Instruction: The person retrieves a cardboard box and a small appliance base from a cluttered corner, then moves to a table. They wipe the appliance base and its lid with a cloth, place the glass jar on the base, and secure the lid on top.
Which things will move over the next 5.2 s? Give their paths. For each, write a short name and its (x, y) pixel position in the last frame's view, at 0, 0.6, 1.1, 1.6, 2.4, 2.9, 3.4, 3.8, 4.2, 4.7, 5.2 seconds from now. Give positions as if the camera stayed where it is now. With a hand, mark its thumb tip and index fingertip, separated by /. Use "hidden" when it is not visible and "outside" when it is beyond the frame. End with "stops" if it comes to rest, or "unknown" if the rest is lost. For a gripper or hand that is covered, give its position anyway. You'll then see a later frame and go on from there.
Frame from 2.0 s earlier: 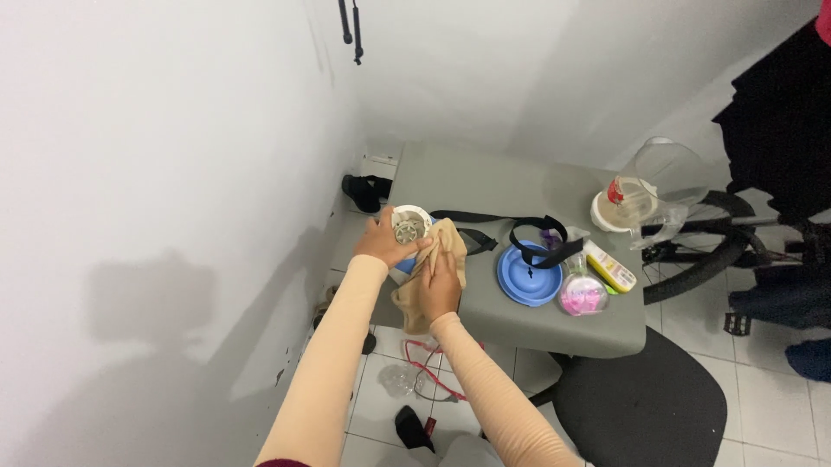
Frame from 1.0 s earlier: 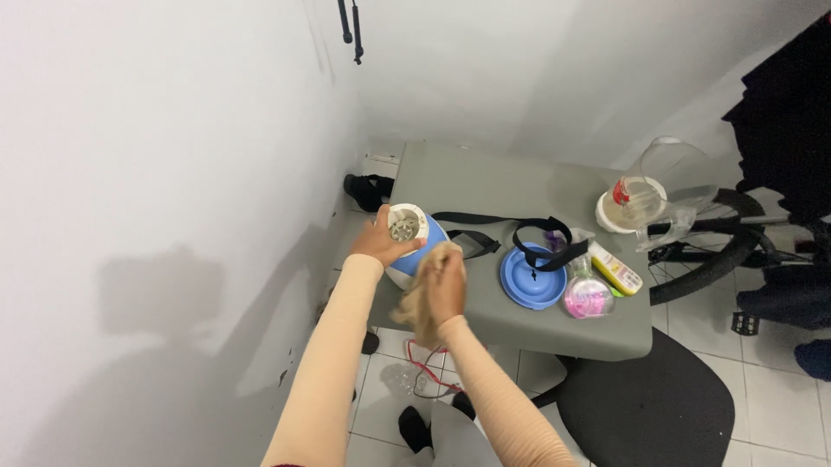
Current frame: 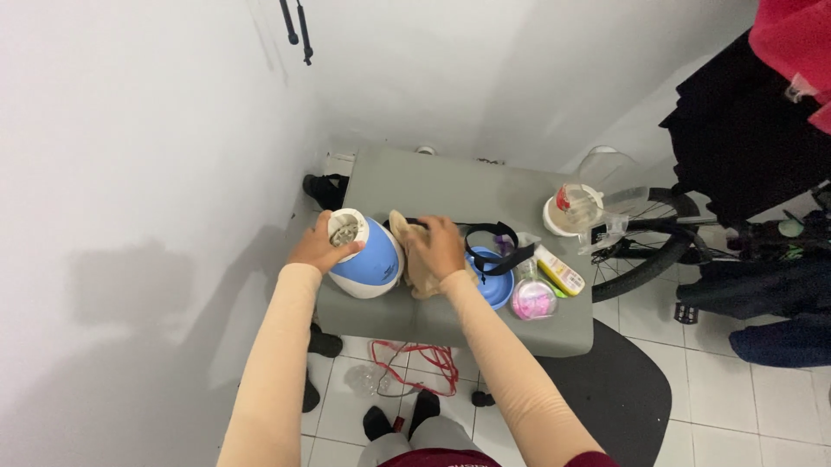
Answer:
blue and white blender base: (365, 256) (375, 257) (365, 255) (361, 258) (358, 253) (349, 253) (351, 251) (356, 245) (361, 238) (363, 242) (354, 240)
beige cloth: (414, 256) (428, 236) (428, 236) (428, 236) (428, 236) (428, 236) (428, 236) (428, 236) (428, 236) (429, 233) (439, 218)
spray bottle with purple nozzle: (531, 291) (530, 285) (533, 312) (507, 380) (521, 362) (407, 321) (428, 286) (508, 205) (499, 194) stops
black strap: (488, 244) (488, 244) (501, 252) (482, 261) stops
left hand: (364, 243)/(330, 215) (368, 246)/(337, 210) (363, 242)/(325, 209) (362, 243)/(321, 210) (349, 228)/(319, 208) (340, 227)/(310, 209) (339, 226)/(310, 209) (345, 220)/(315, 205) (350, 216)/(321, 200) (353, 221)/(324, 203) (343, 216)/(318, 201)
right hand: (412, 236)/(421, 220) (522, 266)/(539, 260) (515, 286)/(552, 281) (476, 330)/(480, 346) (487, 321)/(491, 314) (377, 301)/(376, 292) (398, 258)/(417, 245) (497, 177)/(515, 176) (492, 177)/(518, 167) (410, 243)/(407, 210) (439, 212)/(447, 201)

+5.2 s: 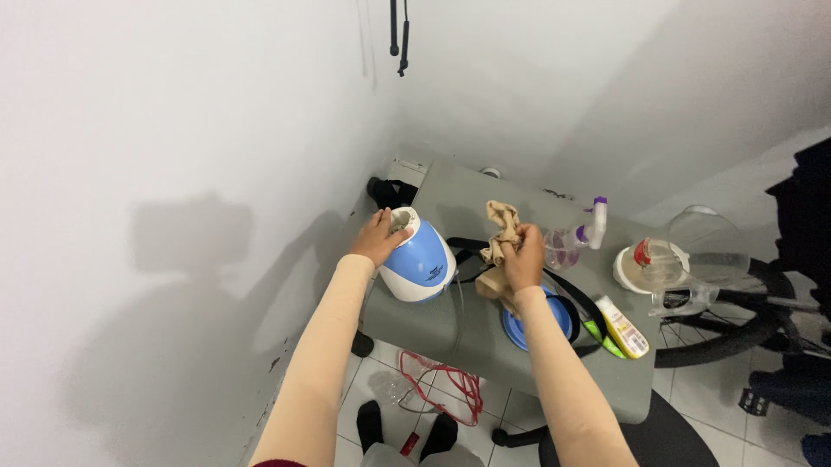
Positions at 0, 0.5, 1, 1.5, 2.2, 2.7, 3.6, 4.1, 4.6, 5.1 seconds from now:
blue and white blender base: (415, 257) (402, 244) (397, 241) (402, 245) (404, 248) (389, 244) (393, 268) (404, 242) (404, 266) (395, 258)
beige cloth: (501, 249) (425, 265) (425, 257) (436, 254) (444, 269) (416, 253) (418, 250) (421, 258) (436, 263) (422, 260)
left hand: (411, 232)/(388, 212) (404, 225)/(386, 209) (401, 224)/(385, 208) (400, 214)/(380, 203) (402, 217)/(380, 206) (389, 226)/(379, 208) (395, 249)/(377, 217) (410, 236)/(390, 214) (412, 244)/(389, 216) (401, 245)/(383, 217)
right hand: (505, 245)/(516, 235) (398, 275)/(398, 249) (401, 270)/(407, 239) (433, 240)/(431, 229) (446, 254)/(451, 242) (407, 257)/(398, 234) (419, 226)/(419, 224) (389, 273)/(406, 265) (438, 252)/(439, 235) (404, 272)/(407, 232)

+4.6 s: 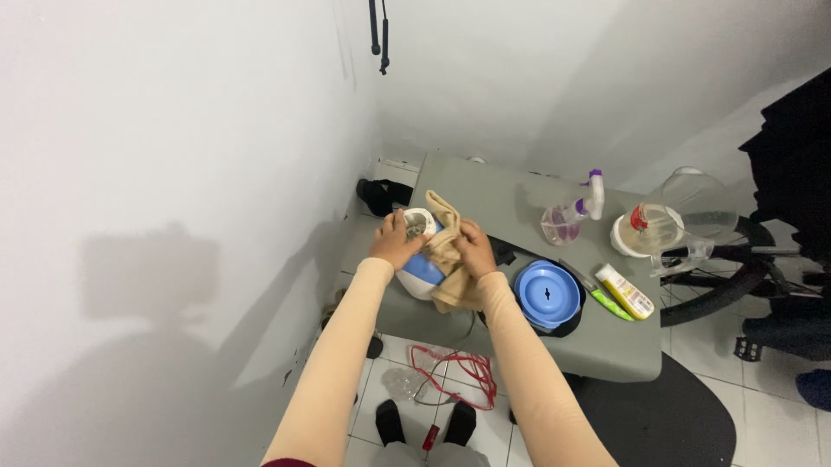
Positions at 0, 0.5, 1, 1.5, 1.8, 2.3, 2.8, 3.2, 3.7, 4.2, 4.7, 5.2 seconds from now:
blue and white blender base: (421, 258) (410, 252) (414, 251) (417, 244) (425, 250) (425, 251) (425, 249) (411, 241) (404, 266) (397, 262) (409, 274) (420, 278)
beige cloth: (448, 252) (438, 250) (450, 266) (442, 264) (460, 273) (457, 274) (455, 271) (436, 256) (444, 267) (423, 265) (448, 283) (460, 293)
left hand: (427, 235)/(400, 212) (416, 237)/(393, 213) (408, 232)/(384, 215) (426, 228)/(393, 212) (425, 227)/(392, 211) (427, 226)/(394, 211) (429, 229)/(395, 213) (423, 232)/(390, 213) (385, 256)/(374, 224) (407, 247)/(391, 221) (403, 260)/(389, 224) (421, 267)/(399, 230)
right hand: (451, 240)/(449, 224) (423, 263)/(423, 224) (457, 261)/(463, 252) (445, 279)/(438, 267) (466, 275)/(463, 268) (460, 281)/(455, 270) (457, 280)/(452, 267) (433, 265)/(425, 248) (454, 256)/(450, 245) (425, 279)/(421, 257) (455, 262)/(453, 253) (480, 271)/(468, 268)

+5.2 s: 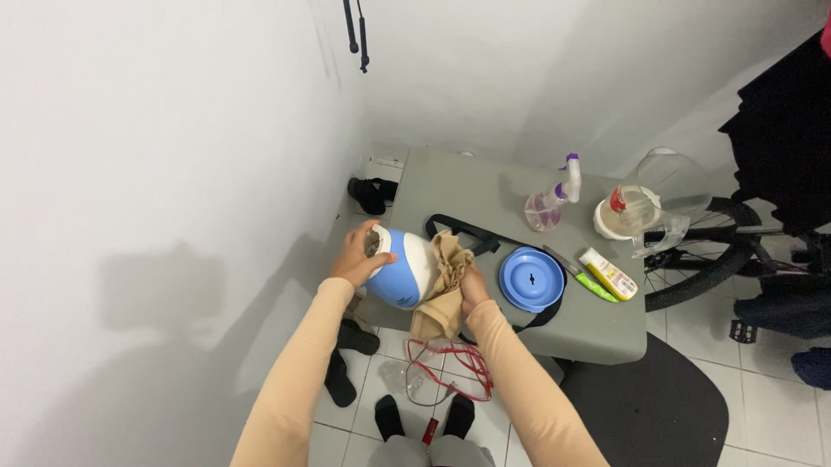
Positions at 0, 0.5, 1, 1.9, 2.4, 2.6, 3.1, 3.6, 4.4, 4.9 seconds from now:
blue and white blender base: (400, 267) (429, 256) (423, 252) (411, 246) (408, 241) (419, 250) (420, 237) (427, 270) (433, 254) (440, 253)
beige cloth: (444, 283) (487, 271) (453, 258) (437, 252) (429, 265) (451, 256) (423, 269) (461, 270) (466, 262) (486, 250)
left hand: (399, 256)/(378, 222) (422, 256)/(406, 215) (419, 225)/(408, 209) (405, 223)/(399, 205) (403, 225)/(398, 206) (408, 231)/(403, 209) (389, 230)/(403, 213) (414, 263)/(416, 222) (428, 255)/(408, 209) (423, 267)/(423, 215)
right hand: (462, 260)/(452, 258) (511, 258)/(505, 248) (451, 247)/(463, 226) (445, 237)/(451, 237) (438, 247)/(442, 249) (456, 228)/(454, 227) (403, 272)/(401, 245) (458, 248)/(460, 246) (473, 241)/(471, 233) (505, 217)/(500, 215)

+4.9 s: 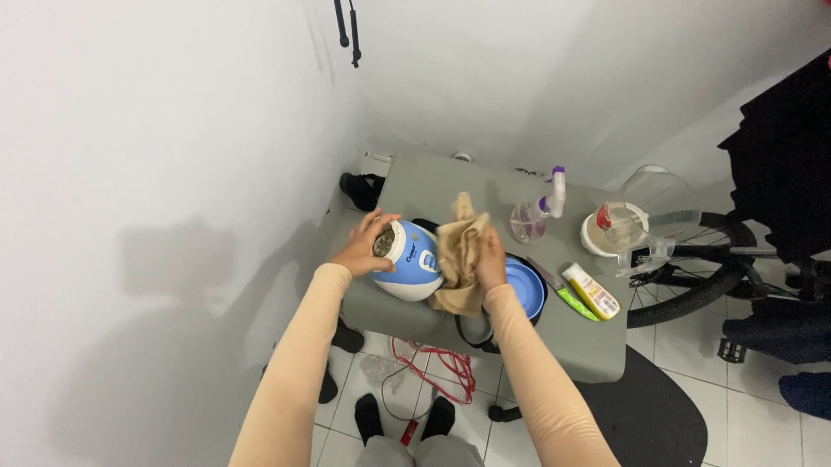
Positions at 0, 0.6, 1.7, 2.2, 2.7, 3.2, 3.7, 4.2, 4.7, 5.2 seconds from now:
blue and white blender base: (408, 259) (391, 261) (398, 280) (415, 255) (419, 257) (416, 256) (409, 257) stops
beige cloth: (461, 257) (420, 256) (442, 272) (472, 233) (466, 237) (474, 247) stops
clear blender jar: (636, 218) (636, 218) (636, 218) (636, 218) (636, 218) (636, 218) (636, 218) (641, 221) (665, 249) (520, 201)
left hand: (394, 271)/(398, 218) (378, 272)/(375, 223) (397, 284)/(371, 230) (423, 272)/(419, 210) (426, 272)/(415, 213) (426, 273)/(416, 215) (547, 246)/(539, 192) (614, 289)/(638, 233) (468, 232)/(472, 188) (395, 232)/(386, 193)
right hand: (479, 226)/(477, 222) (420, 237)/(426, 240) (416, 243)/(417, 245) (482, 223)/(491, 201) (472, 274)/(474, 241) (530, 252)/(536, 227) (631, 264)/(670, 243) (636, 258)/(642, 259) (680, 282)/(686, 295) (553, 246)/(560, 255)

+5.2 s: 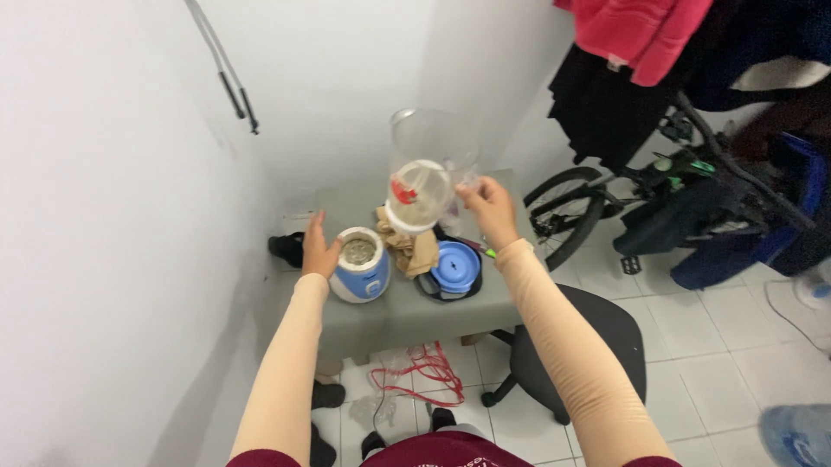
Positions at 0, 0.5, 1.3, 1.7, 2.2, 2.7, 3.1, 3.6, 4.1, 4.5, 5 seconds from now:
clear blender jar: (426, 173) (357, 206) (362, 210) (355, 219) (355, 215) (354, 214) (354, 214) (354, 214) (354, 214) (357, 217) (361, 236)
round blue lid: (454, 266) (454, 266) (454, 266) (454, 266) (454, 266) (454, 266) (457, 261) (474, 249) (485, 230) (432, 174) (358, 191)
left hand: (342, 240)/(323, 212) (369, 276)/(330, 235) (364, 273)/(323, 228) (362, 279)/(327, 241) (368, 268)/(335, 244) (371, 272)/(326, 267) (451, 287)/(453, 255) (482, 253)/(492, 216) (413, 201)/(425, 171) (335, 200)/(327, 178) (335, 206)/(301, 181)
right hand: (458, 188)/(465, 195) (386, 221)/(397, 224) (390, 224)/(403, 221) (368, 244)/(396, 228) (367, 240)/(395, 225) (430, 245)/(430, 222) (460, 283)/(460, 282) (483, 256)/(484, 254) (494, 222)/(499, 227) (465, 164)/(471, 156) (370, 182)/(388, 165)

